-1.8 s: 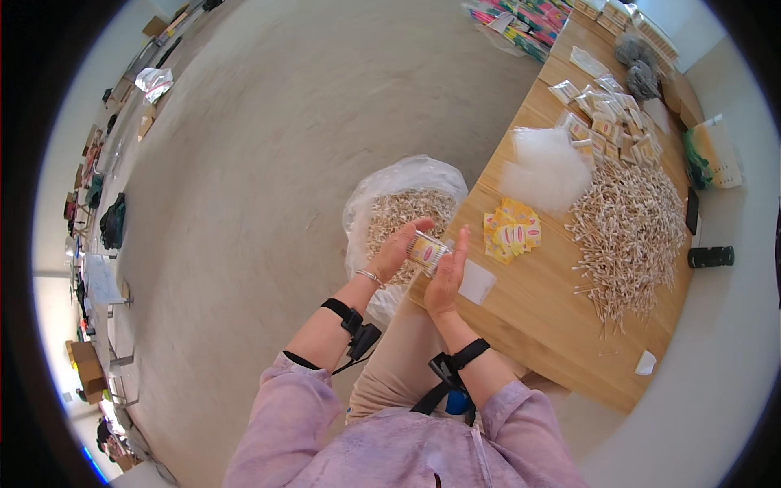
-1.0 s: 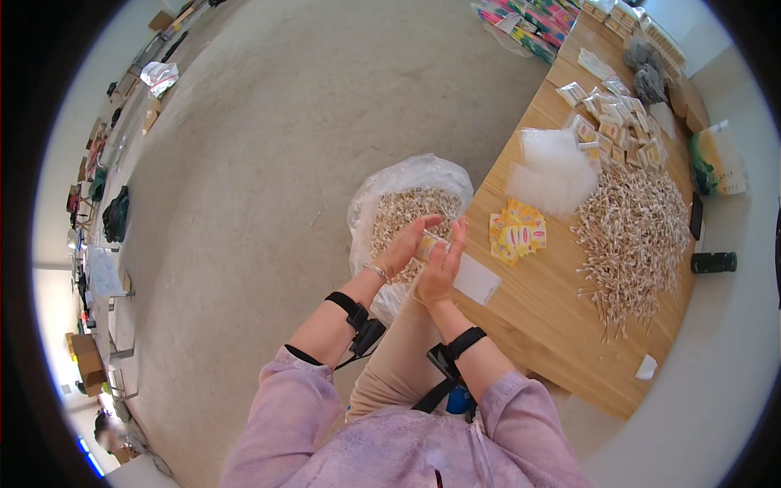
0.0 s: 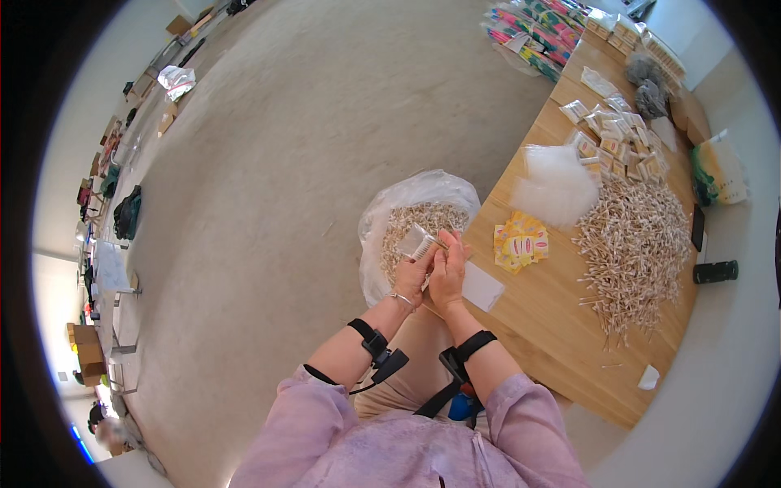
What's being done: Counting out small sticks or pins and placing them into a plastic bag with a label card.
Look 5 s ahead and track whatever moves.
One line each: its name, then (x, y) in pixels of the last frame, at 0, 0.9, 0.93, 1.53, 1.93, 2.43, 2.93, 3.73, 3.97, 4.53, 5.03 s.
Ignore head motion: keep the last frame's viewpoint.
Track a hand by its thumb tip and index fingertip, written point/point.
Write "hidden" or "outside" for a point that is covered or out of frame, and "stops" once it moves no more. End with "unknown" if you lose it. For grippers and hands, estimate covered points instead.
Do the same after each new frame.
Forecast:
filled cotton swab packet with yellow label: (422, 245) (428, 252) (427, 252) (433, 252) (432, 247) (407, 238) (446, 262) (519, 349) (517, 350) (511, 355) (523, 354)
left hand: (434, 249)/(437, 250) (432, 257)/(435, 256) (429, 257)/(432, 257) (429, 236)/(432, 237) (440, 242)/(442, 250) (404, 223)/(405, 229) (453, 257)/(458, 257) (520, 370)/(529, 365) (523, 368)/(532, 363) (506, 373)/(515, 366) (520, 369)/(529, 359)
right hand: (442, 252)/(442, 235) (439, 252)/(441, 235) (439, 252)/(442, 235) (439, 255)/(445, 234) (439, 251)/(449, 229) (417, 240)/(441, 218) (480, 256)/(473, 249) (534, 351)/(530, 340) (531, 360)/(534, 355) (529, 373)/(539, 370) (532, 369)/(539, 354)

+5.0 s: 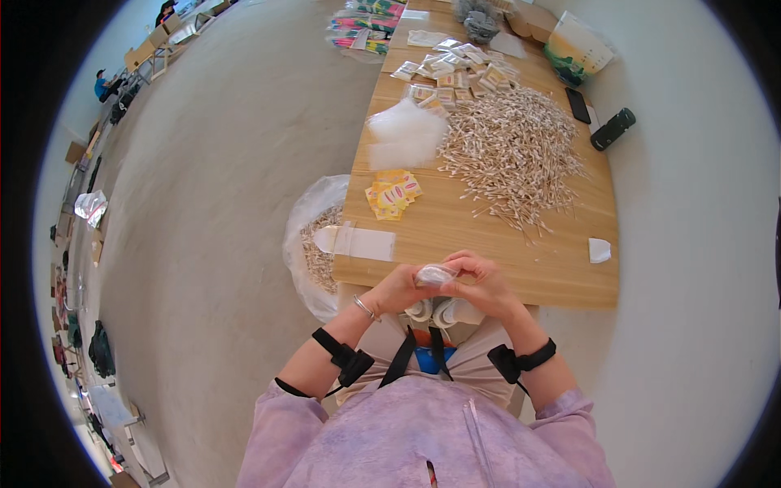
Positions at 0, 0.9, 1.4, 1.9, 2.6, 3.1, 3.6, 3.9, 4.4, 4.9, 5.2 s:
filled cotton swab packet with yellow label: (433, 277) (445, 267) stops
left hand: (441, 292)/(447, 281) (440, 264)/(440, 265) (438, 272)/(439, 261) (433, 272)/(440, 266) (439, 269)/(437, 263) (436, 260)/(435, 261) (429, 271)/(439, 263) (429, 268)/(441, 260) (437, 261)/(435, 256) stops
right hand: (446, 285)/(445, 269) (450, 267)/(452, 268) (449, 272)/(447, 260) (459, 273)/(451, 262) (447, 272)/(446, 263) (451, 261)/(451, 263) (459, 271)/(453, 259) (460, 269)/(453, 257) (448, 262)/(449, 258) stops

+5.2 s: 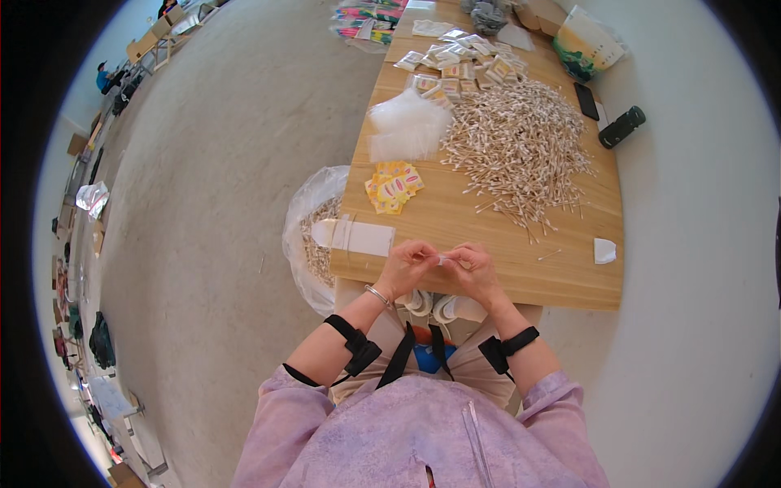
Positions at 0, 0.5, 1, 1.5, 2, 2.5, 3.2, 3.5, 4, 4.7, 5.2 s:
filled cotton swab packet with yellow label: (441, 260) (440, 255) (440, 262) (443, 265) (443, 259) (432, 267) (428, 194) hidden hidden hidden hidden
empty clear plastic bag: hidden hidden hidden hidden hidden hidden hidden hidden (403, 149) (351, 209) (324, 230)
left hand: (435, 260)/(434, 256) (438, 256)/(436, 253) (433, 266)/(432, 257) (435, 267)/(437, 257) (428, 271)/(437, 261) (427, 258)/(424, 254) (385, 246)/(386, 242) (393, 244)/(392, 240) (390, 249)/(388, 245) (351, 226)/(347, 224) (318, 245)/(318, 243)
right hand: (447, 262)/(449, 259) (447, 259)/(449, 255) (444, 268)/(442, 255) (445, 269)/(444, 256) (456, 267)/(450, 252) (438, 262)/(440, 258) (446, 182)/(445, 188) (457, 135)/(464, 130) (423, 148)/(431, 149) (345, 215)/(354, 219) (322, 238)/(332, 245)

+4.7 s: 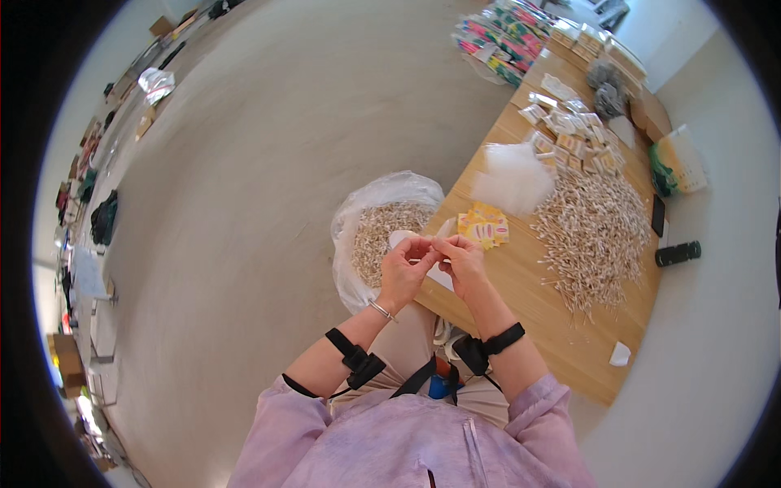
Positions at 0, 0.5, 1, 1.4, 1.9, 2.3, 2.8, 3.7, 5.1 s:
empty clear plastic bag: (442, 235) (402, 241) (384, 226) (384, 227) (373, 228) (387, 230) (390, 232) (407, 242) (400, 242)
left hand: (437, 252)/(432, 247) (393, 252)/(392, 250) (385, 248)/(375, 243) (381, 250)/(373, 244) (376, 240)/(381, 247) (394, 242)/(397, 248) (400, 252)/(401, 260) (418, 251)/(419, 230) (516, 294)/(525, 276)
right hand: (434, 238)/(441, 246) (399, 247)/(405, 258) (400, 240)/(403, 238) (392, 245)/(394, 244) (396, 228)/(397, 229) (413, 235)/(413, 232) (413, 234)/(416, 232) (533, 287)/(551, 282) (552, 281)/(566, 270)

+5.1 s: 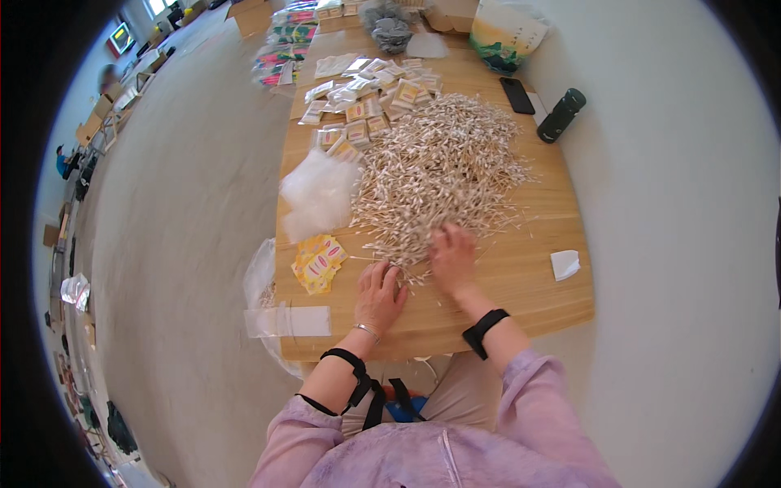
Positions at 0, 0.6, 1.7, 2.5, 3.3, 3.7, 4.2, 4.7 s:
small bunch of cotton swabs: hidden (400, 262) (381, 272) (396, 287) (396, 294) (406, 290) (402, 303) (398, 294)
left hand: (402, 289)/(396, 268) (383, 274)/(374, 253) (359, 288)/(355, 269) (372, 282)/(367, 271) (375, 302)/(374, 299) (393, 307)/(396, 296) (391, 309)/(393, 293) (393, 305)/(381, 270)
right hand: (432, 249)/(436, 230) (422, 273)/(426, 260) (403, 281)/(404, 269) (422, 292)/(421, 289) (431, 287)/(432, 283) (424, 288)/(423, 278) (437, 273)/(436, 268) (435, 268)/(432, 260)

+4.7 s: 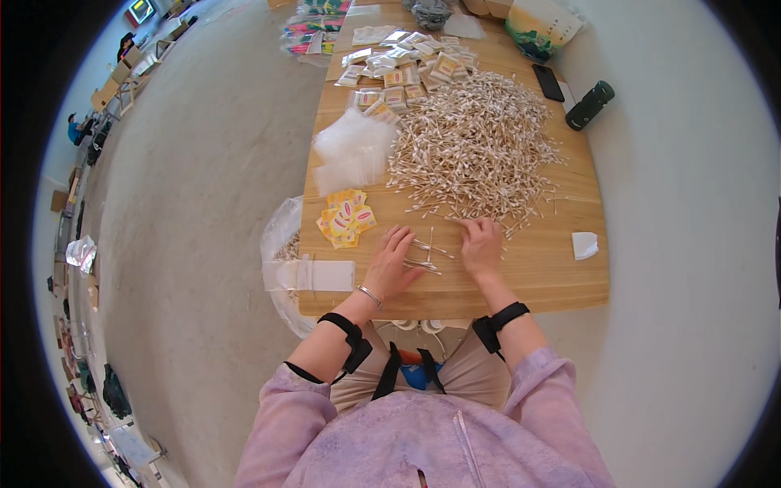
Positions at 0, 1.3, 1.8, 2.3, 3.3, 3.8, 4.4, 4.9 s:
small bunch of cotton swabs: (426, 256) (420, 256) (407, 255) (402, 259) (414, 270) stops
left hand: (419, 267)/(411, 231) (416, 268)/(415, 245) (395, 259)/(392, 232) (391, 254)/(386, 231) (410, 247)/(407, 237) (412, 244)/(415, 239) (416, 243)/(420, 244) (416, 243)/(422, 247)
right hand: (464, 235)/(461, 227) (435, 250)/(430, 245) (420, 264)/(427, 237) (404, 281)/(416, 245) (426, 253)/(427, 248) (426, 257)/(427, 254) (429, 260)/(430, 257) (428, 263)/(427, 261)

